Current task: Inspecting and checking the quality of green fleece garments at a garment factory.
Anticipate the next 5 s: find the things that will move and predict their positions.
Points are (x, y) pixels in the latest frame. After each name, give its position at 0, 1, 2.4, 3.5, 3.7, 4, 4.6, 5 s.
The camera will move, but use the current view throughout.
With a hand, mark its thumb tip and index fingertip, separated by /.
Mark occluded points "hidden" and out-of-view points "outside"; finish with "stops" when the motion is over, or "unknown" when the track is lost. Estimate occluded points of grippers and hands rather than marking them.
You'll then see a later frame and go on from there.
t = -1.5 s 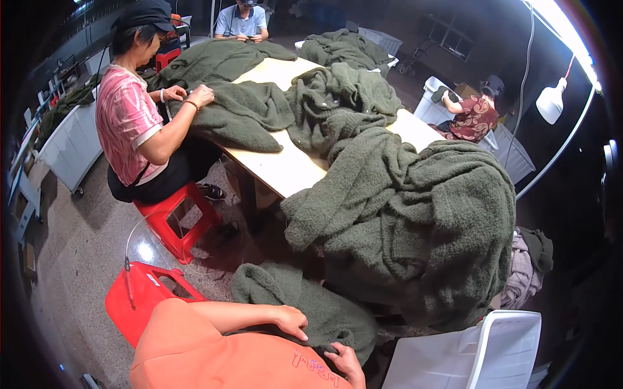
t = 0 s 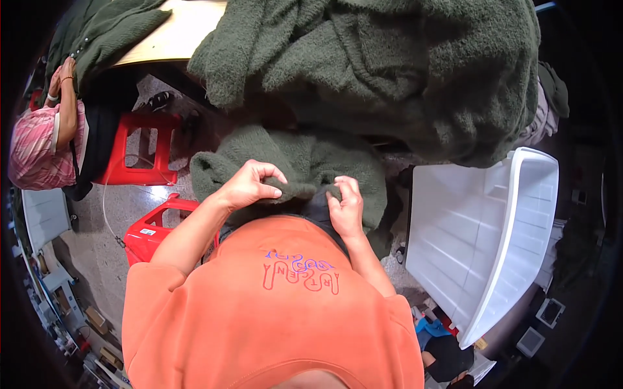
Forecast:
green fleece garment: (290, 170) (294, 169) (282, 165) (285, 170) (291, 168) (298, 169) (309, 167) (311, 165)
left hand: (282, 196)/(284, 187) (294, 193)/(295, 192) (299, 187)/(298, 186) (286, 191)/(289, 189) (288, 193)/(291, 190) (285, 186)/(286, 186) (285, 177)/(284, 178) (277, 169)/(276, 169)
right hand: (330, 193)/(334, 186) (305, 192)/(305, 181) (308, 197)/(302, 191) (296, 196)/(297, 190) (298, 197)/(292, 193) (295, 190)/(292, 187) (294, 182)/(296, 181) (290, 174)/(290, 170)

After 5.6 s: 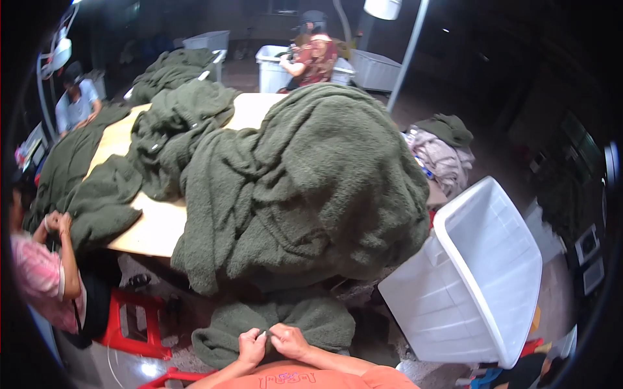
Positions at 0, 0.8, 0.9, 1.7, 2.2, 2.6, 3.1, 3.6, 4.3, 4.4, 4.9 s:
green fleece garment: (274, 323) (269, 330) (269, 329) (268, 325) (265, 333) (246, 365) (274, 335) (272, 335) (262, 340) stops
left hand: (267, 334)/(264, 339) (238, 341)/(234, 333) (238, 342)/(233, 333) (235, 335)/(214, 315) (228, 341)/(230, 331) outside (261, 343)/(255, 344) (250, 339)/(248, 338) (246, 356)/(234, 353) (253, 358)/(239, 351) (253, 344)/(249, 332)
right hand: (274, 333)/(272, 331) (307, 352)/(303, 339) (308, 351)/(303, 339) (323, 334)/(337, 308) (326, 346)/(320, 337) (390, 381)/(389, 377) (329, 330)/(341, 329) (322, 332)/(327, 324) (300, 331)/(299, 322) (304, 335)/(304, 326) (307, 352)/(305, 343)

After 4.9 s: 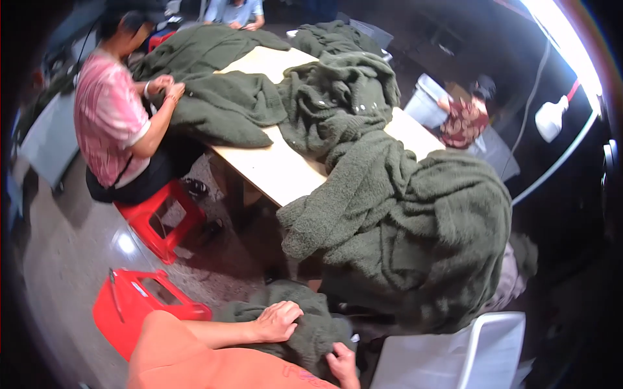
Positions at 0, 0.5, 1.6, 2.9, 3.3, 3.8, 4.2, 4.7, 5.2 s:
green fleece garment: (302, 329) (296, 332) (293, 317) (292, 316) (311, 323) (319, 333) (327, 326) (320, 322) (319, 322)
left hand: (294, 324)/(300, 313) (316, 329)/(315, 316) (308, 337)/(307, 330) (318, 340)/(314, 339) (312, 323)/(313, 321) (316, 313)/(321, 313) (332, 333)/(331, 336) (323, 332)/(324, 328) (313, 335)/(318, 331)
right hand: (326, 356)/(329, 347) (333, 358)/(335, 354) (313, 338)/(314, 336) (321, 335)/(323, 335) (334, 345)/(337, 339) (368, 346)/(372, 336) (338, 346)/(343, 341) (330, 338)/(331, 333) (325, 340)/(323, 332)

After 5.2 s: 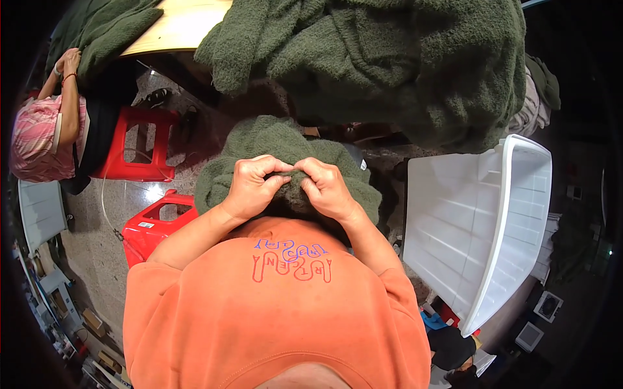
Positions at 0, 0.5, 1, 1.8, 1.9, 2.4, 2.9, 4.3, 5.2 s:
left hand: (285, 178)/(289, 170) (283, 175)/(287, 174) (280, 179)/(289, 175) (280, 172)/(280, 169) (280, 170)/(280, 163) (284, 177)/(280, 177) (284, 170)/(277, 170) (293, 181)/(293, 182) (289, 182)/(289, 183)
right hand: (305, 181)/(297, 170) (301, 189)/(306, 188) (304, 187)/(306, 184) (299, 186)/(302, 177) (301, 185)/(304, 175) (297, 191)/(295, 182) (298, 189)/(300, 178) (319, 184)/(308, 178) (296, 189)/(299, 180)

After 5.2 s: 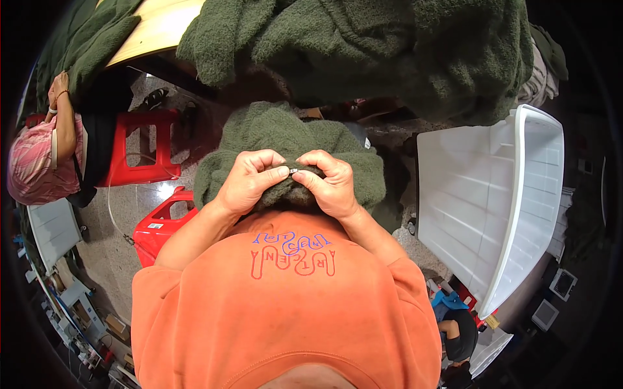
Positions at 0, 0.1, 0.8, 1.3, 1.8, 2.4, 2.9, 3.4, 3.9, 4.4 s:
left hand: (285, 170)/(285, 172) (285, 175)/(284, 176) (288, 176)/(283, 175) (289, 181)/(281, 184) (278, 158)/(276, 162) (273, 155)/(274, 154) (295, 165)/(299, 165) (289, 164)/(294, 162) (285, 167)/(291, 158) (286, 180)/(291, 168)
right hand: (293, 177)/(296, 167) (294, 173)/(298, 163) (296, 169)/(300, 171) (293, 173)/(296, 174) (295, 191)/(300, 169) (323, 171)/(313, 152) (315, 180)/(306, 168) (308, 176)/(301, 164) (312, 172)/(300, 155) (313, 179)/(303, 167)

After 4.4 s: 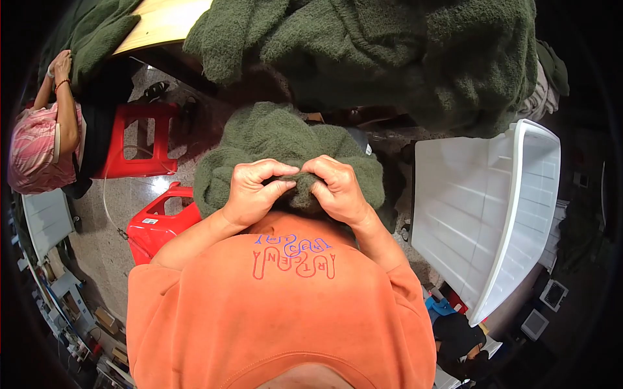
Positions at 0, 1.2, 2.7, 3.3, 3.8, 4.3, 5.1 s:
green fleece garment: (287, 149) (283, 149) (292, 162) (291, 156) (285, 152) (283, 149) (348, 178)
left hand: (289, 183)/(295, 171) (277, 167)/(285, 163) (249, 145)/(250, 147) (294, 175)/(296, 172) (286, 169)/(292, 169) (284, 170)/(286, 164) (286, 154)/(289, 153)
right hand: (316, 183)/(306, 171) (307, 189)/(300, 180) (328, 183)/(329, 171) (309, 194)/(306, 191) (300, 181)/(295, 176) (296, 172)/(289, 167) (296, 167)/(303, 169)

